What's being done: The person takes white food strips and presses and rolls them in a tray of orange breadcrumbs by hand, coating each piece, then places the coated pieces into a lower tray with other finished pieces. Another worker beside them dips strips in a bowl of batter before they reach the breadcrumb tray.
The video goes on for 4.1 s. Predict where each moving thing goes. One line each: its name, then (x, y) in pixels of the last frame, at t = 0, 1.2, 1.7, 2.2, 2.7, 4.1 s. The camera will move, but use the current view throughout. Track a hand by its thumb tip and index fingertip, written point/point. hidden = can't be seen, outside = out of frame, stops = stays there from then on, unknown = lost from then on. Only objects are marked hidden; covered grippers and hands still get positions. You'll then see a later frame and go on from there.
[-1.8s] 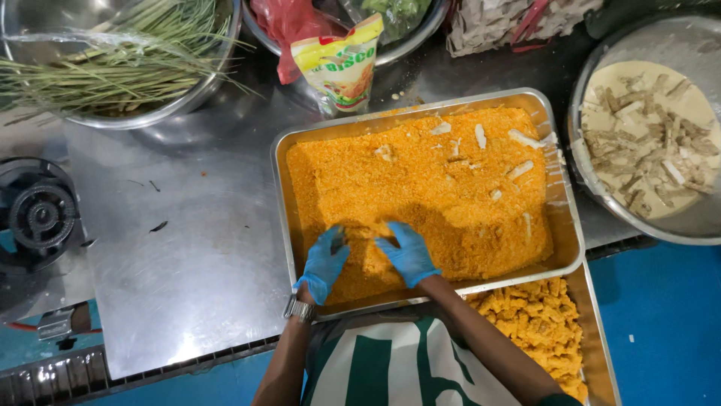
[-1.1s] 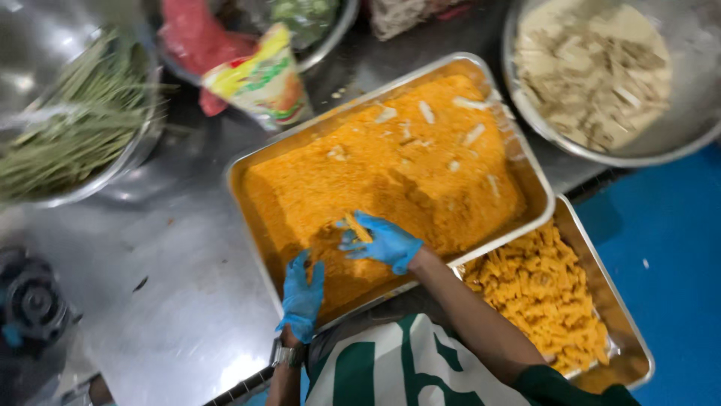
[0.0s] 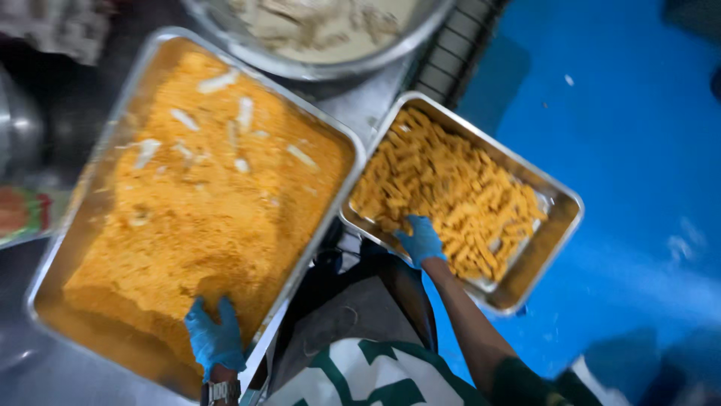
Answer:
bunch of breaded strips: hidden hidden (259, 221) (247, 268) (237, 243) (266, 247)
left hand: (225, 301)/(199, 300) (247, 207)/(237, 196) (260, 218)/(241, 199) (218, 279)/(196, 283) (231, 280)/(216, 259) (208, 305)/(216, 285)
right hand: (391, 224)/(402, 209) (247, 156)/(261, 135) (250, 206)/(255, 189) (251, 252)/(250, 226) (225, 243)/(233, 217) (243, 252)/(246, 240)

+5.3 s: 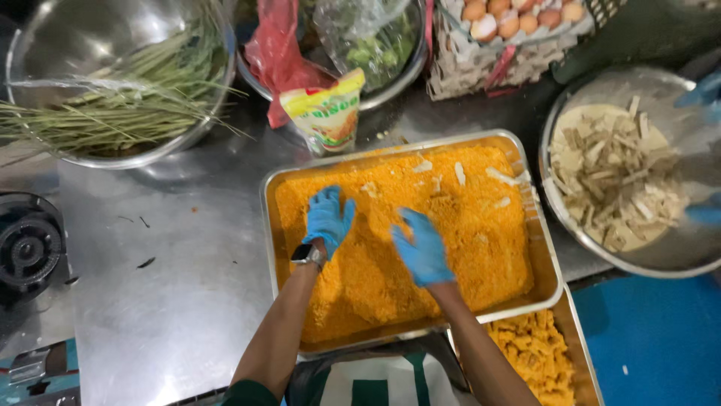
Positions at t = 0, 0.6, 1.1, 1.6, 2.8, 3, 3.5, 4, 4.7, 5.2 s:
breaded strip: hidden hidden (349, 228) (347, 214) (341, 223) (343, 220) (353, 232) (352, 240) (351, 252) (373, 214)
left hand: (351, 206)/(337, 190) (339, 238)/(339, 226) (358, 235)/(350, 216) (340, 223)/(340, 211) (328, 225)/(327, 216) (324, 223)/(327, 213) (345, 238)/(345, 224) (340, 252)/(315, 235) (336, 226)/(336, 208) (344, 251)/(313, 237)
right hand: (398, 233)/(406, 213) (373, 226)/(381, 212) (376, 215)/(382, 204) (360, 222)/(368, 211) (332, 226)/(346, 201) (344, 222)/(351, 213) (356, 232)/(354, 219) (355, 236)/(360, 218) (352, 262)/(354, 249) (370, 231)/(379, 213)

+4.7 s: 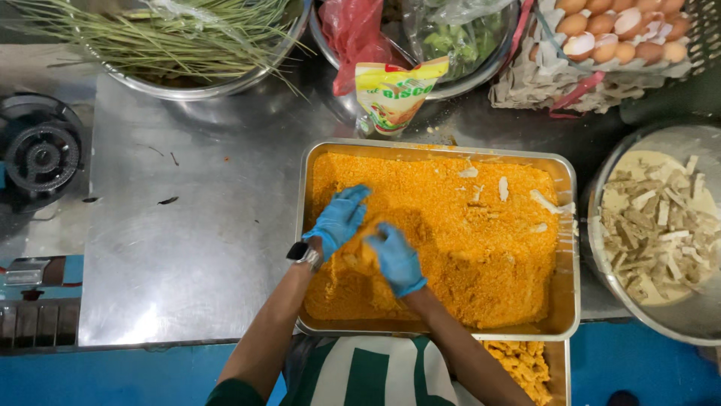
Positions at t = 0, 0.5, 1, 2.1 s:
breaded strip: (371, 239) (401, 206) (389, 196) hidden
left hand: (361, 210)/(366, 191) (365, 237)/(335, 215) (356, 208)/(341, 186) (355, 231)/(347, 217)
right hand: (370, 250)/(374, 237) (394, 223)/(406, 207) (382, 202)/(389, 185) (396, 220)/(399, 204)

